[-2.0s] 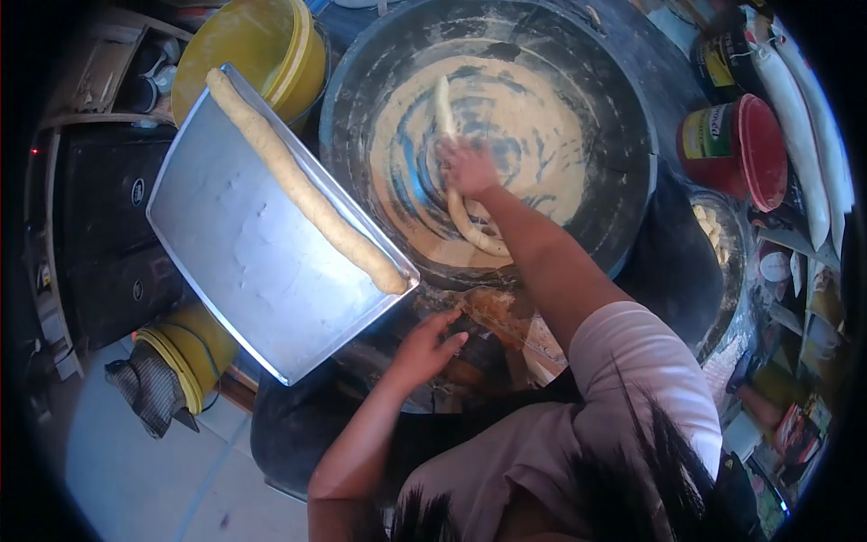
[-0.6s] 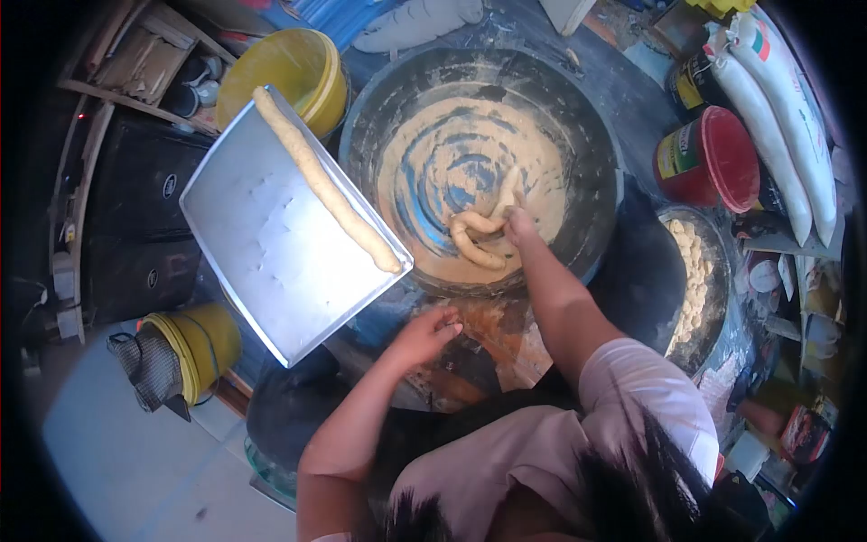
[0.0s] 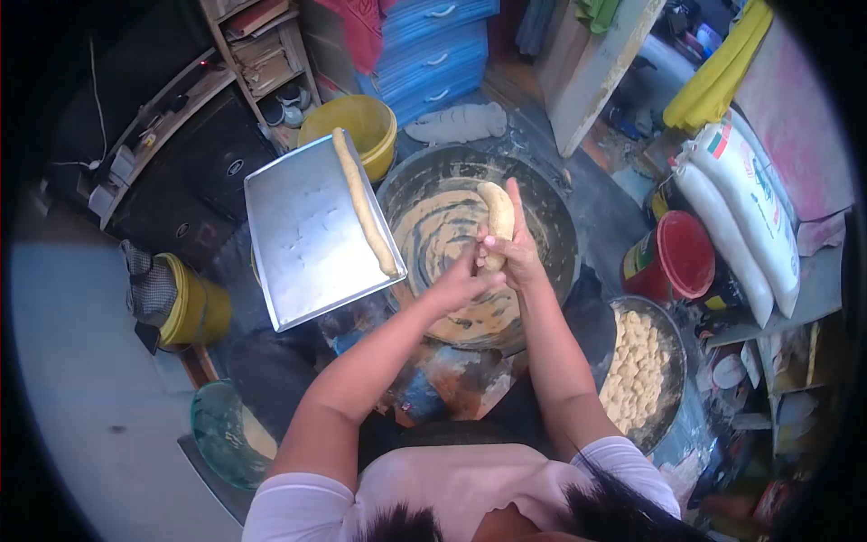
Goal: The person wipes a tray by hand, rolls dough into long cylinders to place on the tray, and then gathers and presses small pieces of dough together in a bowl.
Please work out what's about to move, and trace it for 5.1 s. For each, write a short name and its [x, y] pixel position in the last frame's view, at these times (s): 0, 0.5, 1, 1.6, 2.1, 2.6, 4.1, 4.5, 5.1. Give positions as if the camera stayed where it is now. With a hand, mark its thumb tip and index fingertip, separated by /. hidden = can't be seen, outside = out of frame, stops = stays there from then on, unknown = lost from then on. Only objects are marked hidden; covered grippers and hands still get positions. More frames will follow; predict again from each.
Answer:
long dough rope: [497, 230] [499, 252] [508, 282] [530, 260] [515, 213] [487, 227] [479, 299] [479, 339] [533, 256]
left hand: [498, 259]/[496, 240] [522, 263]/[515, 247] [543, 257]/[540, 237] [591, 182]/[579, 145] [590, 117]/[565, 90] [519, 106]/[505, 112] [475, 244]/[460, 227] [504, 237]/[522, 235] [588, 120]/[592, 155]
right hand: [492, 232]/[505, 181] [499, 200]/[505, 188] [551, 178]/[535, 161] [588, 202]/[569, 164] [477, 214]/[487, 192] [464, 248]/[465, 246] [498, 270]/[480, 262] [513, 268]/[532, 226] [503, 245]/[512, 228]

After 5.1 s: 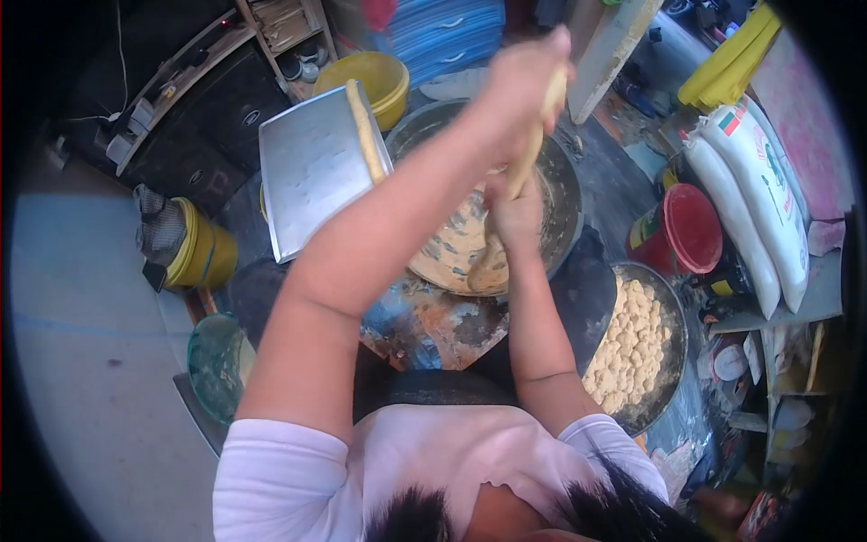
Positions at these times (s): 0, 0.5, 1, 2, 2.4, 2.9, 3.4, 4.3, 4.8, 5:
long dough rope: [519, 173] [362, 140] [343, 190] [339, 169] [334, 148] [354, 167] [350, 153] stops
short dough piece: [428, 168] [428, 168] [428, 168] [428, 168] [428, 168] [428, 168] [428, 168] [429, 161] [408, 240] [425, 264]
left hand: [559, 39]/[569, 74] outside [222, 139]/[252, 141] [323, 162]/[336, 177] [299, 151]/[317, 161] [338, 172]/[334, 180] [351, 166]/[360, 174] [354, 161]/[351, 167] [360, 162]/[357, 168] [360, 164]/[358, 168]
right hand: [493, 168]/[504, 157] [450, 246]/[452, 241] [426, 119]/[423, 108] [338, 114]/[331, 106] [334, 188]/[324, 179] [381, 170]/[392, 152] [365, 196]/[380, 167] [427, 172]/[441, 158] [422, 248]/[416, 235] [438, 272]/[434, 264]

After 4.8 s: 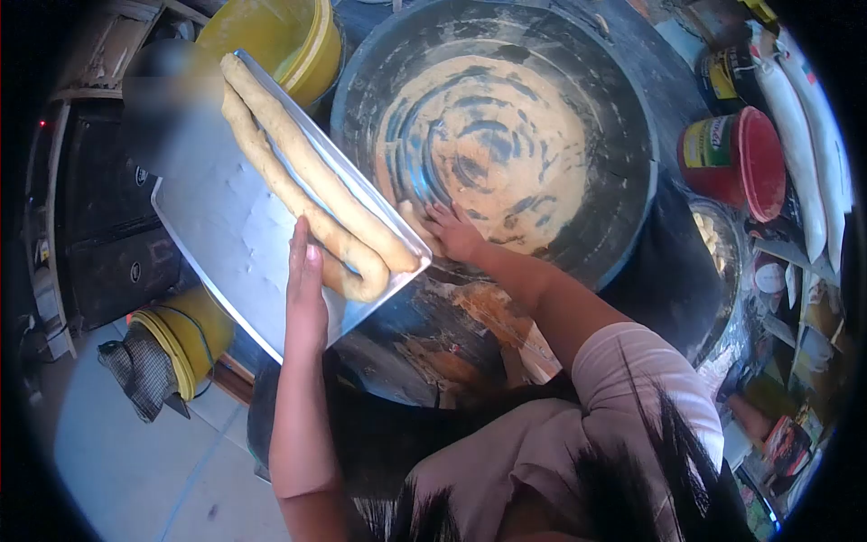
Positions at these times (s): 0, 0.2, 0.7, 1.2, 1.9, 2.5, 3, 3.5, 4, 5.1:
short dough piece: [417, 226] [450, 250] [451, 249] [486, 249] [486, 241] [481, 247] [480, 257] [478, 240] [518, 224] [337, 296]
left hand: [312, 236]/[309, 218] [314, 244]/[310, 221] [336, 258]/[309, 221] [342, 257]/[322, 222] [342, 252]/[329, 225] [354, 257]/[336, 226] [345, 261]/[329, 229] unknown
right hand: [441, 232]/[426, 217] [471, 256]/[461, 243] [471, 256]/[463, 237] [501, 231]/[498, 218] [492, 249]/[490, 238] [477, 250]/[477, 236] [480, 261]/[487, 253] [478, 243]/[464, 227] [514, 172]/[508, 164] [386, 339]/[386, 299]

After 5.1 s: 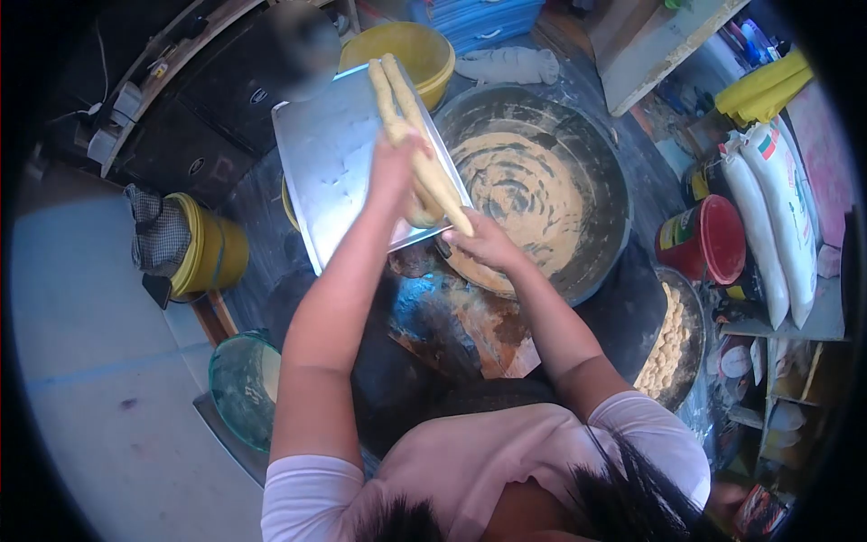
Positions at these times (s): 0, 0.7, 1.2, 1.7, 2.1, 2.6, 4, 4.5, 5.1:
short dough piece: [433, 180] [376, 147] [383, 145] stops
pile of small dough pieces: [664, 346] [664, 346] [664, 346] [664, 346] [664, 346] [664, 346] [642, 343] [632, 340] [629, 341]
left hand: [416, 133]/[412, 129] [330, 121]/[339, 131] [376, 132]/[390, 135] [392, 170]/[381, 164] [343, 157]/[361, 161] [353, 149]/[372, 155] [684, 332]/[681, 316] [679, 341]/[665, 336] [676, 337]/[663, 336]
right hand: [444, 229]/[446, 216] [389, 174]/[391, 167] [398, 198]/[403, 162] [423, 175]/[439, 151] [422, 179]/[437, 154] [420, 179]/[434, 154] [656, 319]/[663, 315] [635, 360]/[641, 360] [639, 359]/[645, 368]

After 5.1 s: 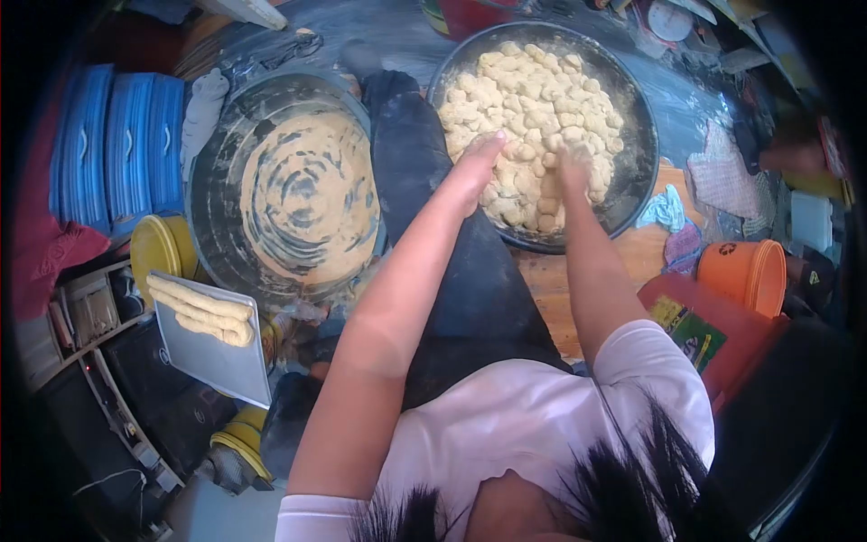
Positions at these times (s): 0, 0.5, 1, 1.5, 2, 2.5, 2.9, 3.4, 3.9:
right hand: [548, 148]/[571, 143] [561, 152]/[582, 142] [516, 170]/[522, 147] [508, 157]/[524, 135] [535, 84]/[552, 78] [536, 147]/[549, 123] [519, 157]/[531, 132] [482, 111]/[495, 91] [535, 100]/[564, 92]

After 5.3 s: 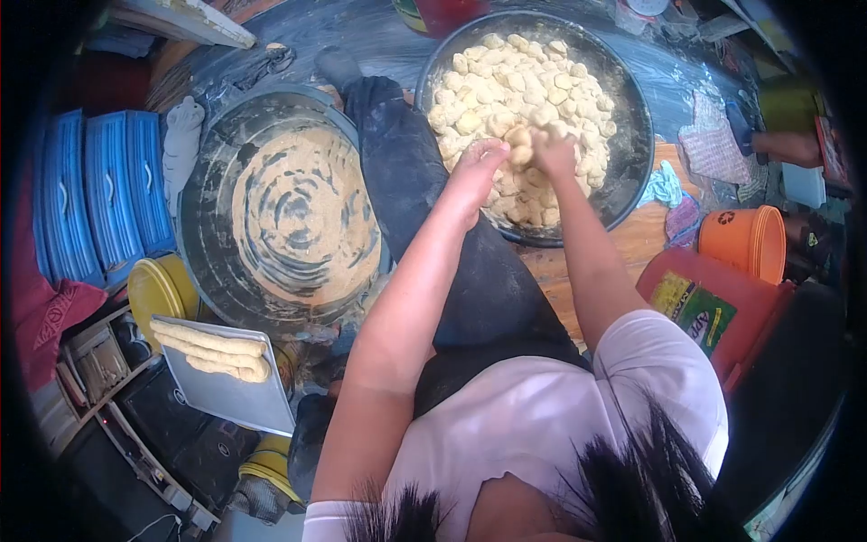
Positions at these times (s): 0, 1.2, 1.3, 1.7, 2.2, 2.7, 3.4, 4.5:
left hand: [507, 143]/[504, 143] [491, 137]/[485, 134] [486, 135]/[480, 132] [469, 138]/[464, 138] [473, 137]/[468, 137] [488, 134]/[481, 136] [503, 138]/[498, 138] [504, 141]/[500, 140]
right hand: [531, 137]/[550, 124] [434, 114]/[435, 94] [438, 137]/[438, 114] [498, 124]/[507, 103] [519, 116]/[549, 100] [525, 174]/[534, 133] [518, 189]/[522, 147] [574, 113]/[595, 102]

